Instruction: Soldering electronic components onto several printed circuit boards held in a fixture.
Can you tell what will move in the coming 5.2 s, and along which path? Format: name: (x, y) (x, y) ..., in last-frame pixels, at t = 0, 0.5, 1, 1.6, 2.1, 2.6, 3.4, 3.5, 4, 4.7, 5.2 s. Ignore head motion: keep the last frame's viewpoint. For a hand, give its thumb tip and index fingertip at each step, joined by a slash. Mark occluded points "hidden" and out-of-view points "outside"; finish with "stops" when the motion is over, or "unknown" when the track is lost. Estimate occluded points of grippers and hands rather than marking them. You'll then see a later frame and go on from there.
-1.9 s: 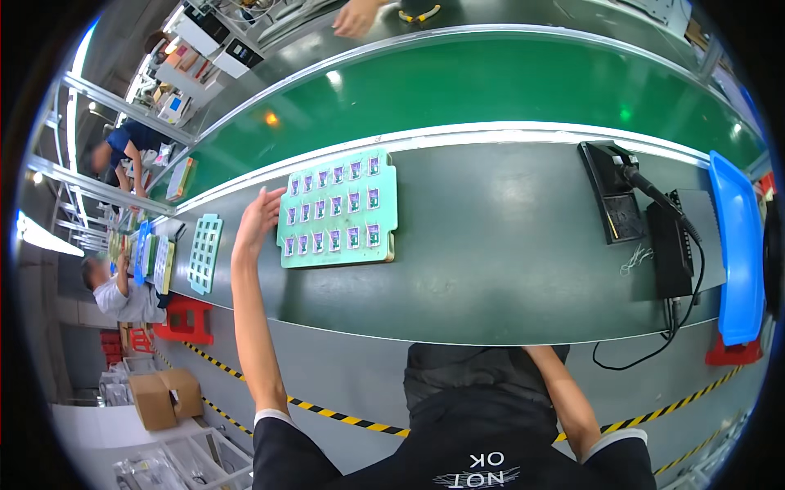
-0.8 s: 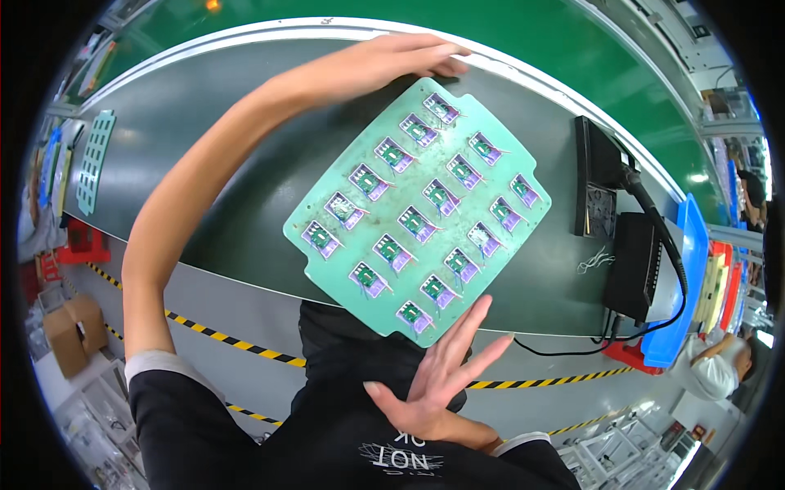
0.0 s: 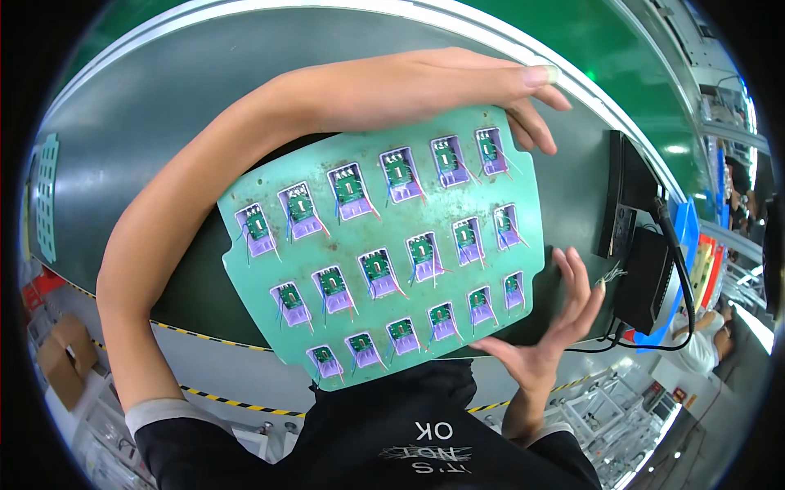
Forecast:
green circuit board fixture: (395, 255) (409, 253) (418, 251) (419, 250) (397, 249) (393, 251) (404, 250) (400, 247) (404, 246) (392, 246) (394, 242)
black soldering iron: (664, 220) (664, 220) (664, 220) (664, 220) (664, 220) (664, 220) (664, 220) (664, 220) (664, 220) (671, 235) (692, 267)
left hand: (539, 84)/(558, 105) (556, 82)/(541, 141) (563, 65)/(554, 125) (559, 71)/(545, 127) (543, 74)/(535, 115) (537, 94)/(548, 103) (514, 127)/(569, 142) (508, 102)/(551, 110) (490, 87)/(524, 96) (497, 85)/(522, 103) (486, 80)/(524, 87)
right hand: (468, 346)/(605, 275) (471, 323)/(585, 254) (475, 308)/(582, 226) (480, 298)/(527, 248) (481, 297)/(522, 247) (480, 302)/(518, 255) unknown

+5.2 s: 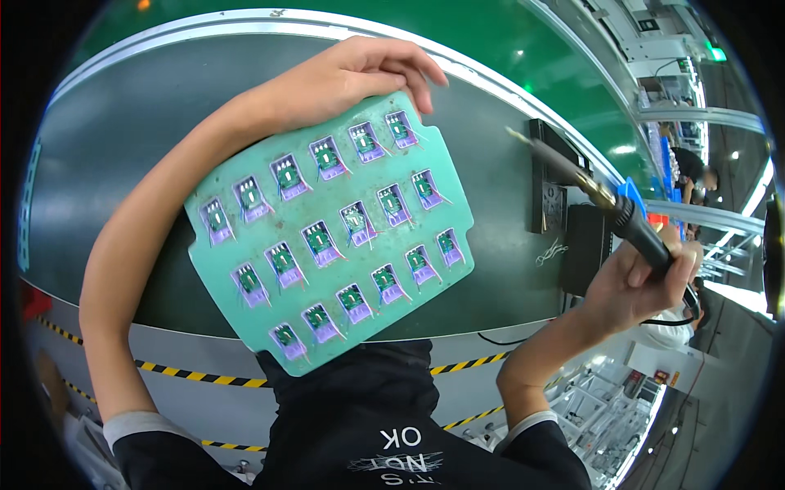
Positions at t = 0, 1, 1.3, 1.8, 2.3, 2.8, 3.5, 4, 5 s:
green circuit board fixture: (336, 232) (316, 203) (326, 224) (327, 229) (314, 205) (315, 198) (332, 242) (334, 241) (329, 236)
black soldering iron: (621, 214) (443, 179) (433, 175) (423, 173) (424, 174) (626, 177) (571, 179) (560, 168) (429, 172)
left hand: (406, 87)/(439, 91) (380, 58)/(428, 44) (387, 56)/(425, 50) (385, 56)/(415, 55) (377, 55)/(426, 44) (378, 52)/(432, 38) (383, 80)/(404, 77) (388, 82)/(402, 86) (383, 85)/(414, 67)
right hand: (690, 262)/(672, 253) (568, 249)/(552, 225) (551, 230)/(528, 224) (539, 238)/(530, 219) (532, 225)/(527, 229) (687, 241)/(655, 260) (648, 226)/(628, 228) (672, 231)/(635, 217) (539, 206)/(526, 221)

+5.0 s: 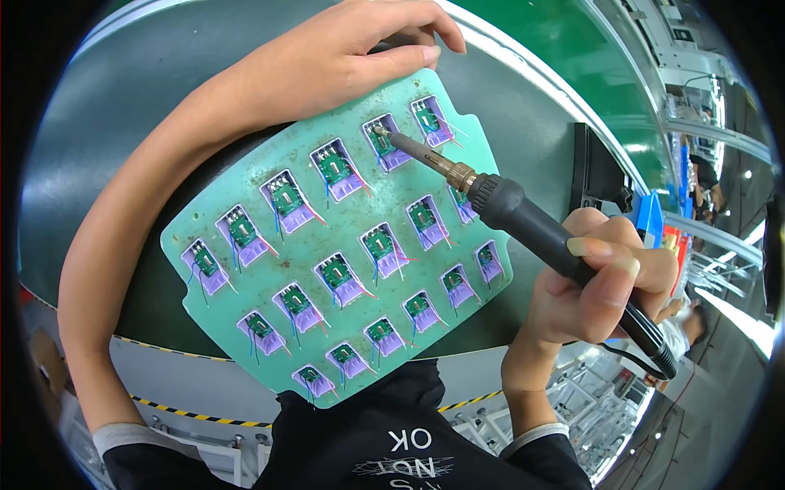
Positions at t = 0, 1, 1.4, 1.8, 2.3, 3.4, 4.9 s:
black soldering iron: (499, 203) (572, 194) (544, 181) (532, 178) (528, 177) (645, 229) (549, 256)
left hand: (432, 63)/(474, 46) (427, 51)/(484, 37) (427, 53)/(482, 36) (428, 55)/(478, 42) (422, 52)/(477, 41) (414, 53)/(447, 48) (404, 49)/(452, 62)
right hand: (619, 267)/(592, 270) (673, 254)/(652, 250) (651, 248)/(637, 234) (642, 245)/(626, 225) (640, 240)/(625, 222) (698, 279)/(683, 276) (629, 307)/(611, 309)

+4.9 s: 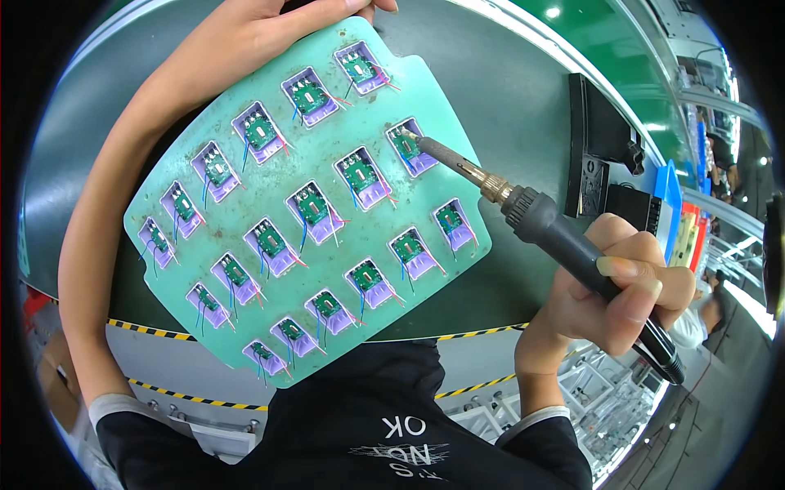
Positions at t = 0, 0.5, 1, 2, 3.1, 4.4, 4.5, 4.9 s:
black soldering iron: (530, 214) (524, 210) (574, 222) (583, 209) (532, 211) (486, 249) stops
left hand: (315, 2)/(366, 0) (315, 1)/outside outside/(395, 8) (310, 19)/(341, 41) (295, 18)/(337, 43) (384, 0)/(379, 28) (351, 6)/(363, 33) (385, 1)/(382, 28)
right hand: (639, 282)/(616, 285) (629, 272)/(622, 281) (673, 298)/(652, 289) (678, 282)/(664, 277) (644, 275)/(624, 275) (597, 333)/(585, 316) (600, 336)/(585, 317) (604, 327)/(586, 313)

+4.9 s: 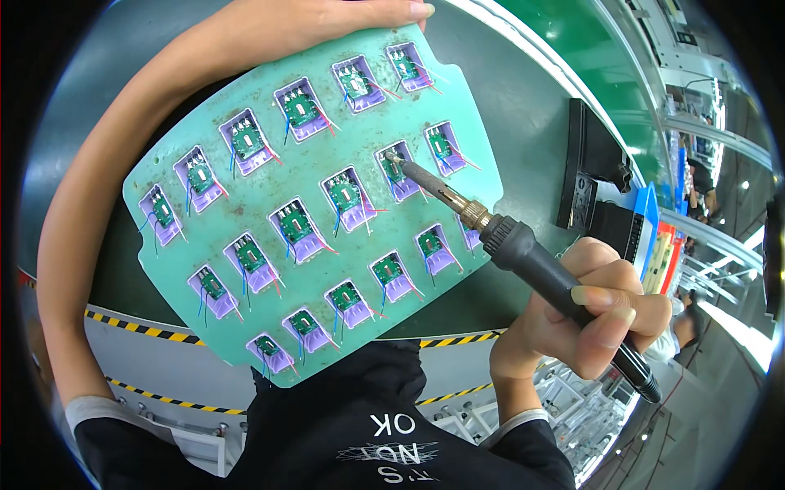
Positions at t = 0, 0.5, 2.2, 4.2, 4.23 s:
black soldering iron: (507, 243) (528, 248) (526, 265) (617, 241) (621, 242)
left hand: (450, 10)/(429, 33) (434, 12)/(407, 32) unknown
right hand: (613, 314)/(591, 306) (631, 317)/(612, 317) (624, 353)/(604, 336) (688, 312)/(660, 303) (684, 308)/(665, 301)

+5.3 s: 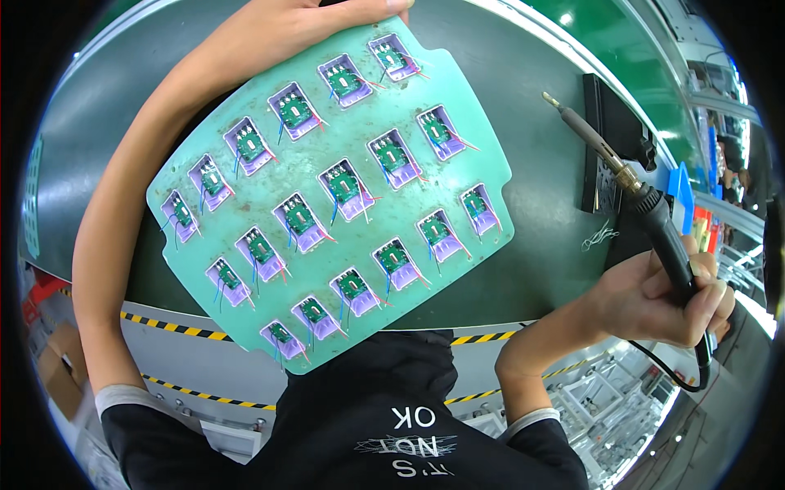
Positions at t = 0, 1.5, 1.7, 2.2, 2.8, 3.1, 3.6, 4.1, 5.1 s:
green circuit board fixture: (321, 203) (322, 207) (323, 210) (313, 205) (335, 211) (342, 208) stops
black soldering iron: (650, 209) (651, 203) (649, 205) (653, 209) (629, 269) (516, 290) (476, 264) (470, 256) (601, 279)
left hand: (365, 1)/(387, 28) outside/(397, 15) (412, 1)/(395, 18) outside/(404, 11) outside/(394, 13) outside/(392, 16) outside/(398, 10) stops
right hand: (716, 288)/(693, 281) (714, 280)/(694, 274) (710, 279)/(694, 271) (716, 269)/(685, 288) (693, 363)/(677, 333) (632, 412)/(619, 360) (595, 402)/(602, 332) (597, 390)/(605, 321) (679, 384)/(662, 353)

